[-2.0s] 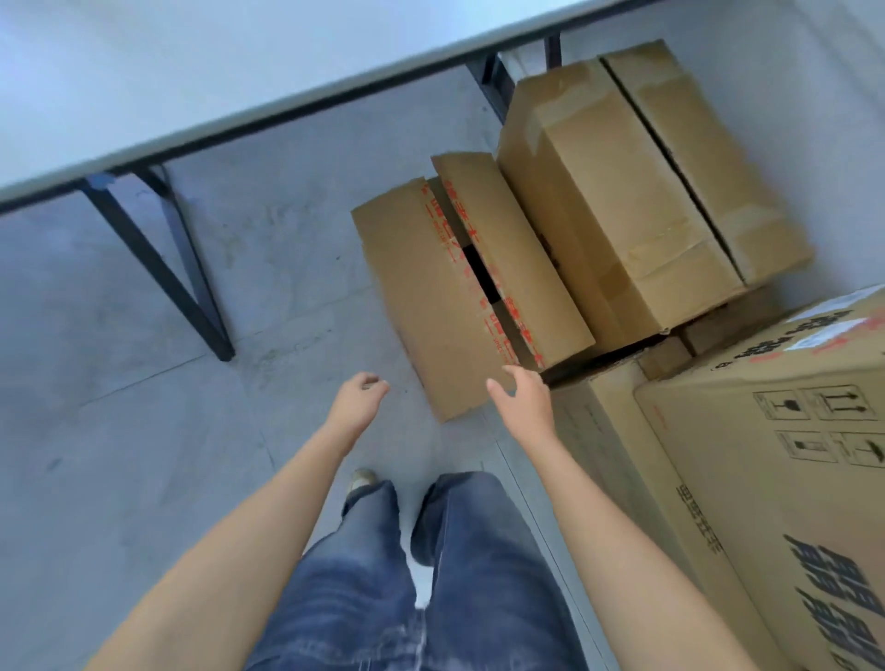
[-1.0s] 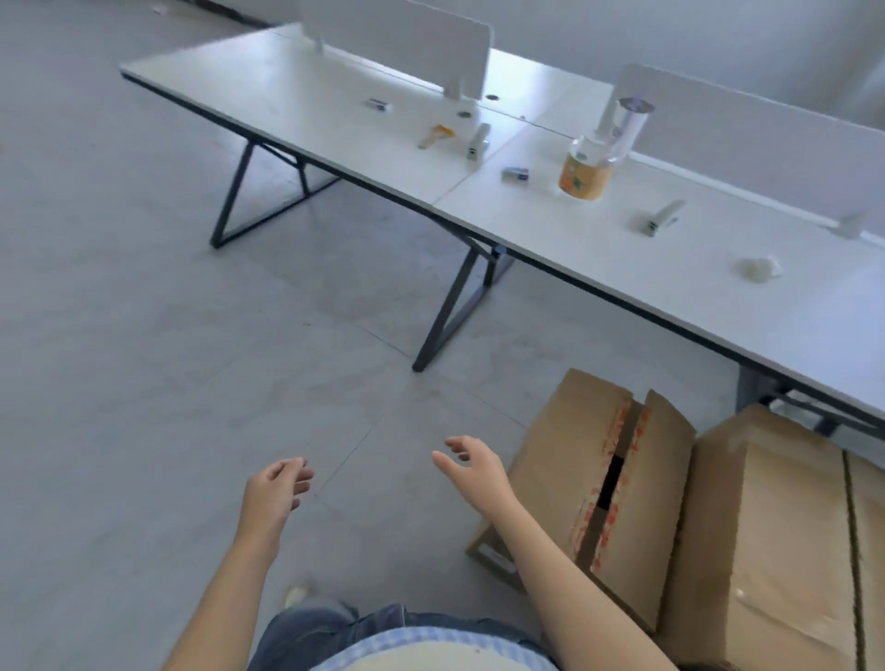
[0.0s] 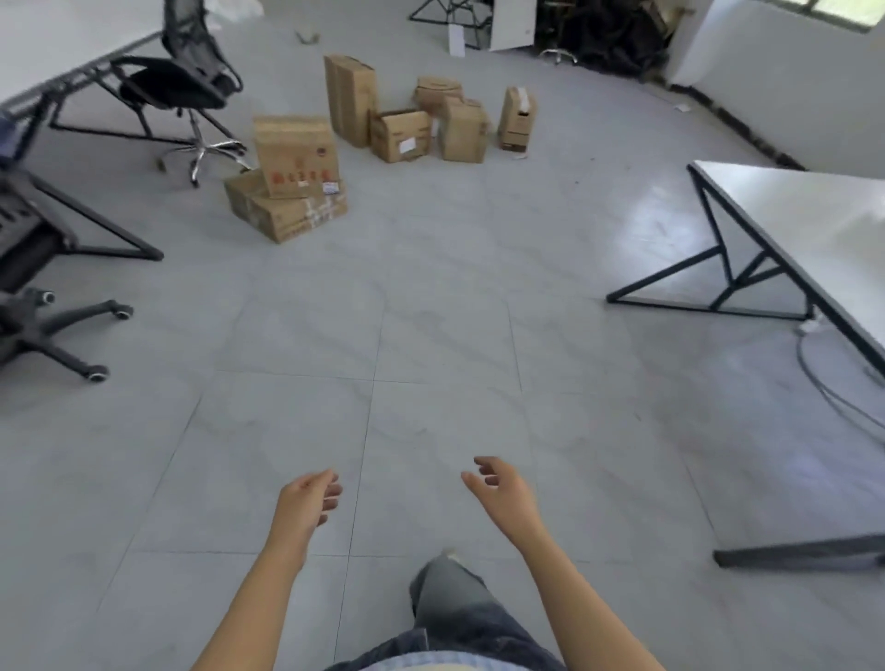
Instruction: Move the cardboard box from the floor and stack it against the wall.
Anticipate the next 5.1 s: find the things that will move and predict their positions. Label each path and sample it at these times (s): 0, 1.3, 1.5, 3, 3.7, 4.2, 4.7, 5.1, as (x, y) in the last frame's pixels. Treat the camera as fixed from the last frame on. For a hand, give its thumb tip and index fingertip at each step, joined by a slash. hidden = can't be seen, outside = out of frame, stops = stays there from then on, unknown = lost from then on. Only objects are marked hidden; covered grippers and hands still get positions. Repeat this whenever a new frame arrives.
cardboard box with red Chinese lettering and printed tape: (296, 156) (296, 156) (296, 156) (296, 156) (296, 156) (299, 157) (304, 136) (331, 100)
left hand: (330, 473)/(341, 480) (270, 185)/(276, 183) (281, 195)/(286, 194) (274, 92)/(277, 96) (266, 92)/(270, 95) (268, 132)/(259, 138) (269, 94)/(258, 100) (291, 54)/(291, 56)
right hand: (462, 470)/(472, 457) (356, 196)/(363, 204) (351, 196)/(358, 206) (325, 97)/(330, 107) (327, 100)/(333, 108) (324, 132)/(334, 139) (330, 106)/(332, 108) (353, 72)/(357, 75)

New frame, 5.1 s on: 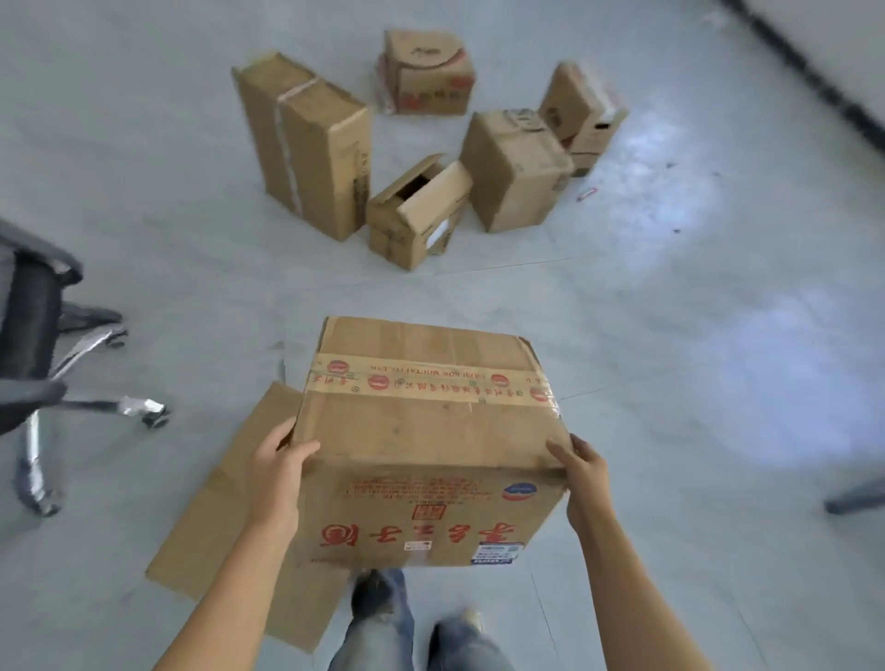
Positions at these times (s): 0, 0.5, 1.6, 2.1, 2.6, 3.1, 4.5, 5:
cardboard box with red Chinese lettering and printed tape: (429, 443) outside hidden hidden hidden hidden hidden hidden
left hand: (316, 440)/(299, 412) outside unknown
right hand: (546, 445)/(549, 438) outside unknown

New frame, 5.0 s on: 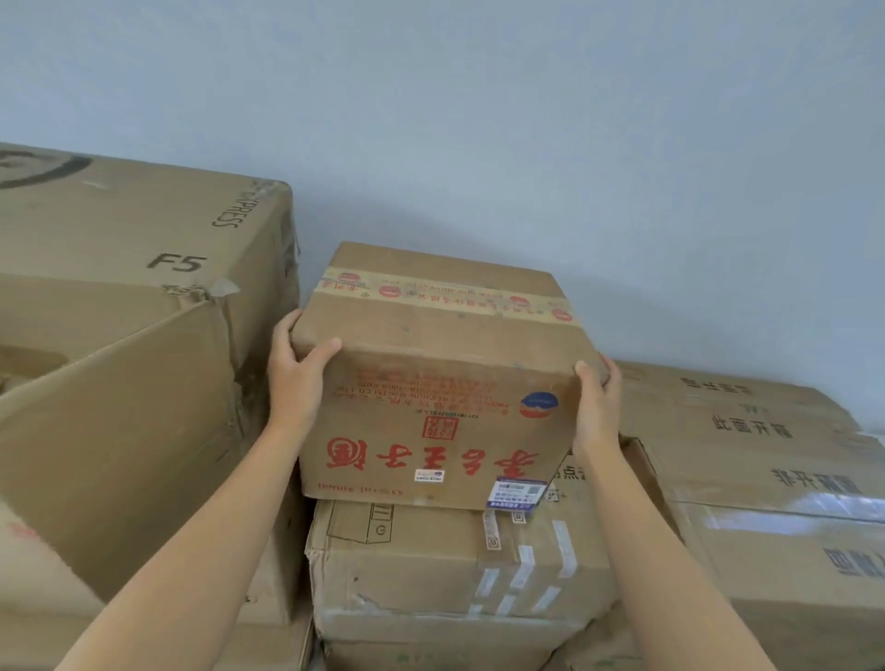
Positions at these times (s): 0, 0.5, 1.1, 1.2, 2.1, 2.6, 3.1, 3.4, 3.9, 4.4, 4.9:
cardboard box with red Chinese lettering and printed tape: (442, 376) (468, 376) (489, 424) (489, 424) hidden hidden hidden hidden hidden hidden hidden
left hand: (336, 339)/(307, 307) (342, 339)/(295, 318) outside outside unknown
right hand: (580, 363)/(598, 349) (575, 353)/(603, 346) outside/(330, 621) outside unknown

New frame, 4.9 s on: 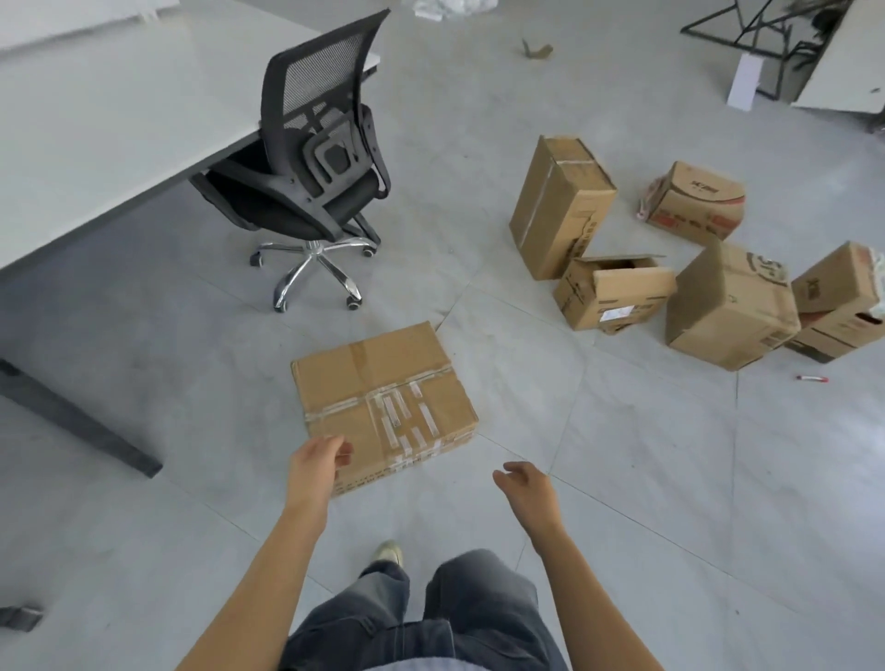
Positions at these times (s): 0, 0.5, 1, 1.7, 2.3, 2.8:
wide flat cardboard box with white tape strips: (384, 403) (384, 403) (384, 403) (379, 395) (382, 444) outside
left hand: (339, 437)/(352, 443) (368, 387)/(379, 386) (344, 424)/(351, 428) (332, 456)/(315, 465) (258, 462)/(218, 480) outside
right hand: (497, 472)/(502, 464) (506, 389)/(508, 389) (465, 392)/(471, 389) (458, 403)/(471, 399) (415, 335)/(421, 338) (160, 506)/(169, 482)

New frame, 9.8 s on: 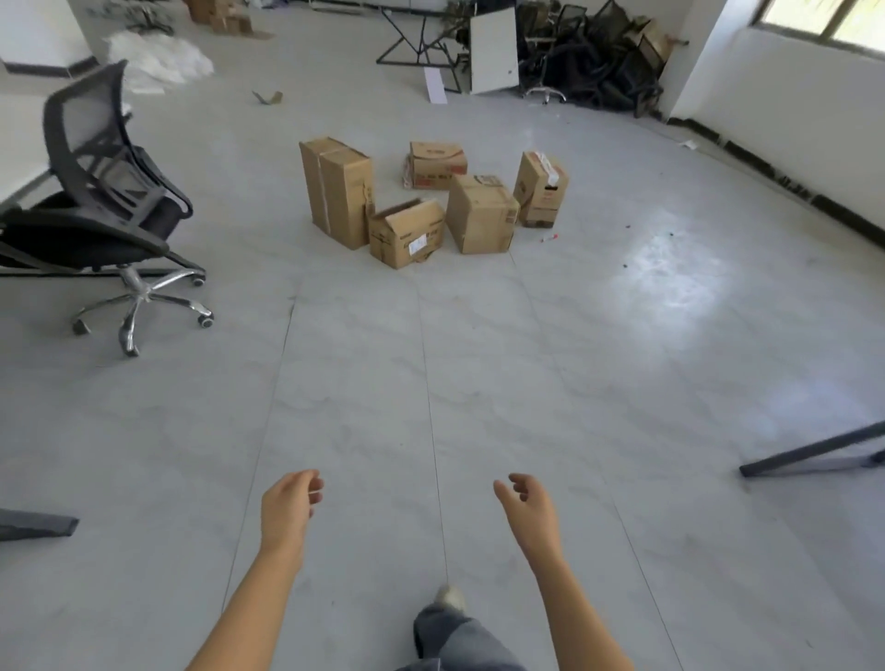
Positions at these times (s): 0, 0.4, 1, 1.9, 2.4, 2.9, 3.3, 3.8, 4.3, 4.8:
tall narrow cardboard box with a tape band: (337, 191) (337, 191) (337, 191) (337, 191) (337, 191) (337, 191) (337, 191) (337, 191) (351, 187) (358, 178)
left hand: (311, 473)/(322, 473) (326, 367)/(337, 368) (272, 236)/(278, 231) (269, 166)/(274, 169) (240, 113)/(243, 108) (254, 108)/(257, 104) (274, 106)/(275, 102) (292, 137)/(292, 142) (307, 144)/(306, 148) (322, 131)/(323, 138)
right hand: (498, 476)/(509, 469) (459, 354)/(464, 354) (377, 236)/(383, 238) (344, 158)/(348, 163) (315, 122)/(320, 127) (318, 111)/(323, 118) (319, 106)/(323, 112) (315, 135)/(320, 140) (320, 142)/(324, 147) (330, 131)/(329, 131)

